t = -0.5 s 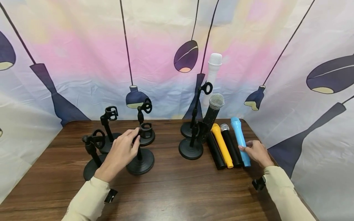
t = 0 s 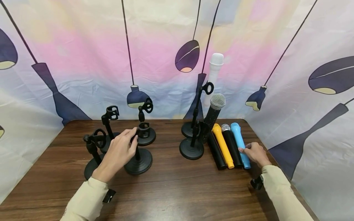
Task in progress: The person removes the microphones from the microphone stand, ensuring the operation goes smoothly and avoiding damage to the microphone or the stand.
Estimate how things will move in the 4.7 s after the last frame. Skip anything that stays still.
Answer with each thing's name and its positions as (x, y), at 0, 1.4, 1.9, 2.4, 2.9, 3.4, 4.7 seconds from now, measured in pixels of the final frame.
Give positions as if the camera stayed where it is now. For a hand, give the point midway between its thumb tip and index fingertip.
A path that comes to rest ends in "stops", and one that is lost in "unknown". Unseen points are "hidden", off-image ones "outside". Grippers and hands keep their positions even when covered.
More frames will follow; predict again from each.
speckled black microphone with silver head: (212, 116) (212, 116) (212, 116) (212, 116) (212, 116) (205, 119) (191, 128)
short black microphone stand: (193, 140) (193, 140) (193, 140) (193, 140) (194, 140) (188, 144) (175, 154)
left hand: (133, 132) (125, 135) (145, 149) (163, 156) (168, 153) (169, 151) (171, 140)
right hand: (239, 149) (241, 141) (225, 134) (207, 126) (203, 123) (197, 125) (183, 136)

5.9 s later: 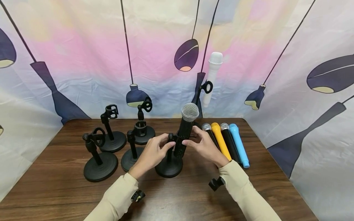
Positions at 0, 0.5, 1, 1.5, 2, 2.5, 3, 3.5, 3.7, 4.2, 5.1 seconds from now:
speckled black microphone with silver head: (185, 129) (184, 128) (185, 128) (185, 127) (186, 126) (187, 123) (188, 122) (189, 121) (190, 120) (191, 118) (192, 117)

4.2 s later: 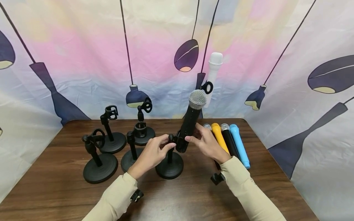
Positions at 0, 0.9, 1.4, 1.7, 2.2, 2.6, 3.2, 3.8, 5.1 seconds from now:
speckled black microphone with silver head: (191, 119) (192, 118) (195, 117) (197, 117) (198, 115) (199, 113) (207, 113) (223, 111) (248, 126)
short black microphone stand: (170, 157) (170, 157) (170, 157) (170, 156) (170, 157) (170, 156) (170, 156) (170, 155) (168, 141)
left hand: (171, 144) (172, 144) (171, 144) (171, 144) (171, 144) (171, 144) (171, 145) (170, 144) (166, 126)
right hand: (180, 132) (181, 131) (182, 130) (183, 128) (185, 125) (186, 126) (196, 123) (214, 123) (243, 131)

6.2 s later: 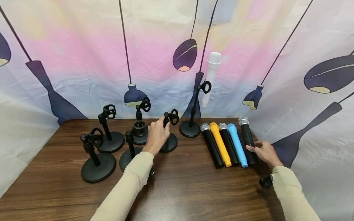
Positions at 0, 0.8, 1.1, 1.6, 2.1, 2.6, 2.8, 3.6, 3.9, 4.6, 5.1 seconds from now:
short black microphone stand: (166, 133) (165, 130) (166, 129) (167, 127) stops
left hand: (163, 119) (163, 116) (163, 115) (162, 119) (165, 134) (171, 149) (170, 151) stops
right hand: (247, 145) (247, 148) (247, 148) (248, 142) (230, 126) (207, 117) (201, 114) (188, 110) (188, 110) (188, 113) (188, 117)

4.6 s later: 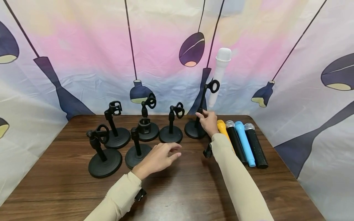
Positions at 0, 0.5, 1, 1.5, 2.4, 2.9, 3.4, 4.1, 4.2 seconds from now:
white microphone: (219, 74) (220, 78) (221, 84) (220, 89) (209, 96) (202, 98) (195, 97) (191, 97) (191, 97)
tall black microphone stand: (200, 110) (200, 114) (200, 120) (199, 124) (188, 132) (182, 134) (177, 135) (174, 136) (174, 137)
left hand: (177, 151) (175, 151) (174, 151) (172, 145) (173, 134) (175, 123) (176, 111) stops
right hand: (194, 110) (194, 115) (192, 122) (191, 127) (179, 137) (174, 137) (168, 139) (170, 140) (173, 139)

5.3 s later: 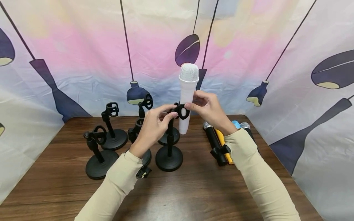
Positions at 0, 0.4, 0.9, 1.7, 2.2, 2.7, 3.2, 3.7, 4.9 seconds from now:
white microphone: (187, 96) (187, 95) (187, 91) (189, 85) (190, 83) (189, 80) (190, 78) (188, 77) (206, 67)
right hand: (180, 101) (180, 99) (182, 97) (182, 96) (182, 96) (181, 94) (181, 95) (179, 97) (192, 81)

